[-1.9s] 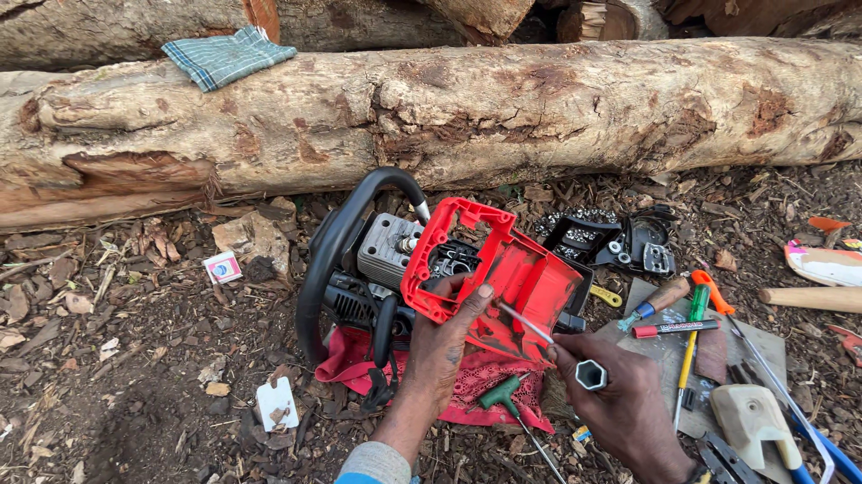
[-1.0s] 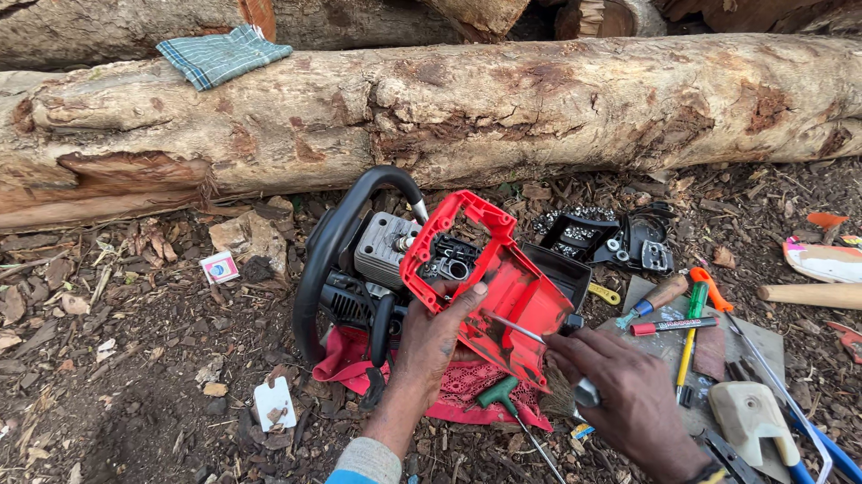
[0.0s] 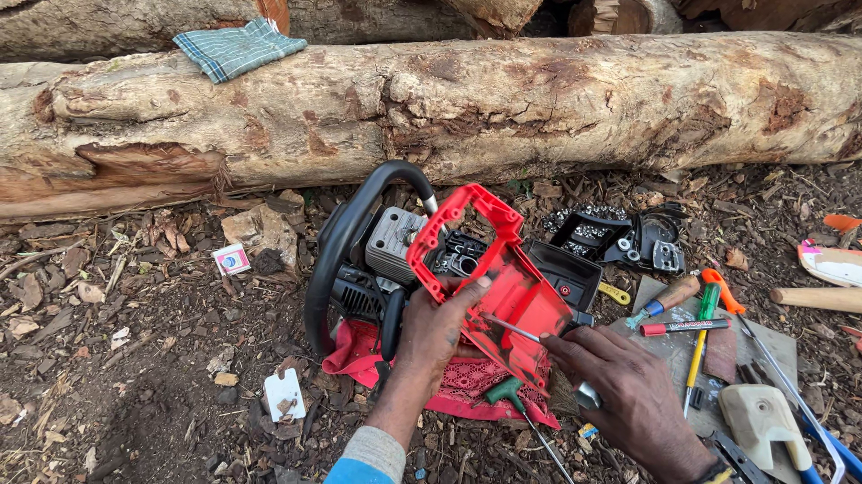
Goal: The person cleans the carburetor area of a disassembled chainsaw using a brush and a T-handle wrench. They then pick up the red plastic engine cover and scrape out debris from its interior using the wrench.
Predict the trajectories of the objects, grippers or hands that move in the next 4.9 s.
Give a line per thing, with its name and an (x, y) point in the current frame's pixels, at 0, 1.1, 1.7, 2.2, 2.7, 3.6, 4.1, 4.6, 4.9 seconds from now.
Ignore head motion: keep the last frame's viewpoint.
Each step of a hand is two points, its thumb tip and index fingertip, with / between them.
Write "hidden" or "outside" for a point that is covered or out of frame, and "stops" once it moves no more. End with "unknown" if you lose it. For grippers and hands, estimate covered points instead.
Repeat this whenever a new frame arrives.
red plastic engine cover: (490, 280) (489, 282) (488, 300) (482, 297) (482, 297) (486, 297) (492, 300) stops
metal T-handle socket wrench: (547, 344) (540, 344) (526, 358) (524, 356) (535, 344) (529, 359) (526, 369) (532, 360) (532, 361)
left hand: (483, 284)/(479, 286) (480, 280)/(473, 288) (472, 293)/(471, 281) (454, 267)/(463, 264) (460, 268)/(464, 262) (463, 273)/(468, 264) (471, 275)/(475, 266) (481, 278)/(482, 270) (480, 277)/(482, 269)
right hand: (580, 395)/(549, 335) (571, 395)/(543, 336) (546, 396)/(520, 342) (552, 403)/(525, 340) (554, 401)/(529, 337) (539, 372)/(533, 351) (521, 379)/(517, 359) (532, 368)/(527, 352) (529, 365)/(525, 352)

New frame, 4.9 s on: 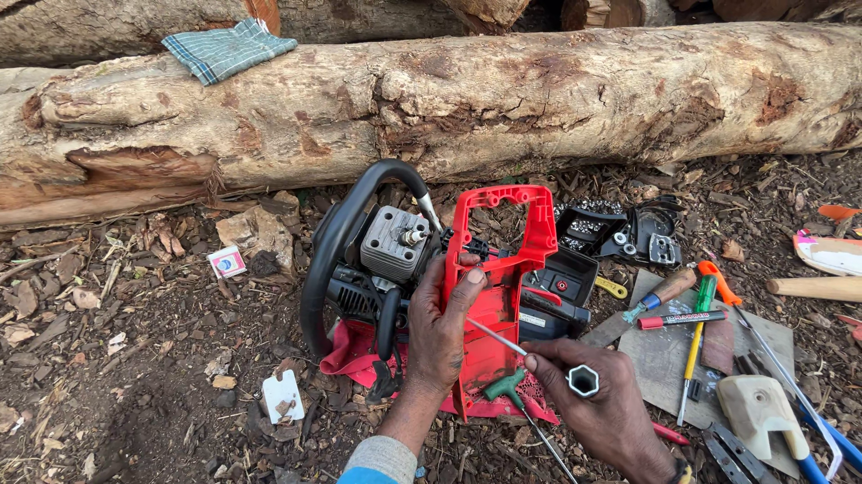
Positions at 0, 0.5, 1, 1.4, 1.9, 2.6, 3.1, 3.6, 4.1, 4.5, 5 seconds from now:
left hand: (476, 274)/(477, 266) (475, 274)/(479, 266) (473, 274)/(477, 267) (470, 274)/(476, 266) (470, 272)/(475, 264) (457, 262)/(473, 262) stops
right hand: (526, 361)/(522, 348) (527, 367)/(523, 353) (528, 364)/(526, 355) (532, 364)/(528, 351) (531, 365)/(528, 353) (541, 359)/(541, 359) (541, 356)/(544, 358) stops

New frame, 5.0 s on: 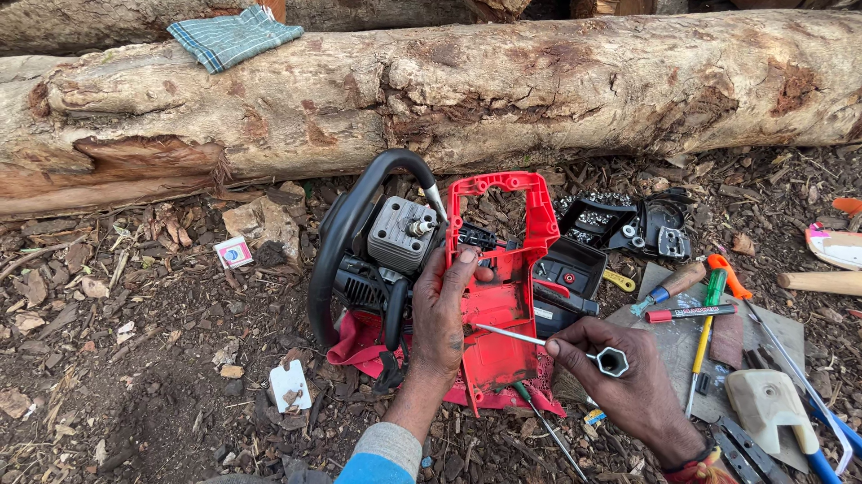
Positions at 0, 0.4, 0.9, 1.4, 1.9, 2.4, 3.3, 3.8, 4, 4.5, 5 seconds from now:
metal T-handle socket wrench: (547, 344) (548, 343) (542, 347) (542, 346) (548, 340) (547, 338) (543, 341) (537, 358) (539, 347) (537, 357) (540, 339)
left hand: (464, 254)/(479, 258) (466, 255)/(480, 257) (468, 255)/(480, 257) (467, 254)/(481, 258) (463, 254)/(477, 259) (468, 257)/(480, 261) (485, 263)/(493, 268) stops
right hand: (554, 347)/(557, 350) (553, 348)/(557, 351) (550, 349)/(552, 352) (547, 349)/(549, 351) (552, 345)/(559, 350) (552, 345)/(557, 350) (545, 352)/(547, 343) (537, 363)/(540, 353) (542, 359)/(543, 348) (536, 364)/(539, 353) (542, 354)/(545, 341)

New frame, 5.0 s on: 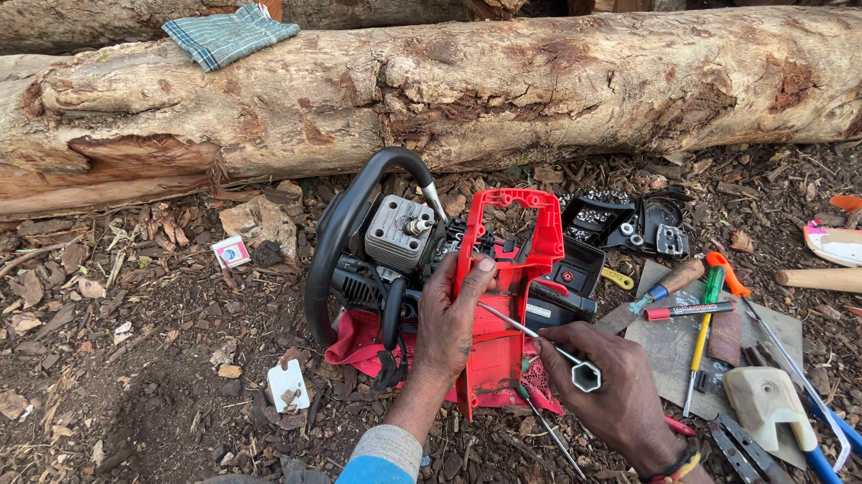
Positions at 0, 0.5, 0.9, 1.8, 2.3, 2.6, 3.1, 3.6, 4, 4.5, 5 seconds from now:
metal T-handle socket wrench: (539, 337) (536, 342) (538, 345) (533, 346) stops
right hand: (541, 352)/(543, 339) (540, 354)/(541, 342) (542, 357)/(544, 345) (539, 364)/(536, 348) (537, 367)/(536, 353) (533, 367)/(535, 354) (533, 367)/(536, 356) (531, 367)/(532, 350) stops

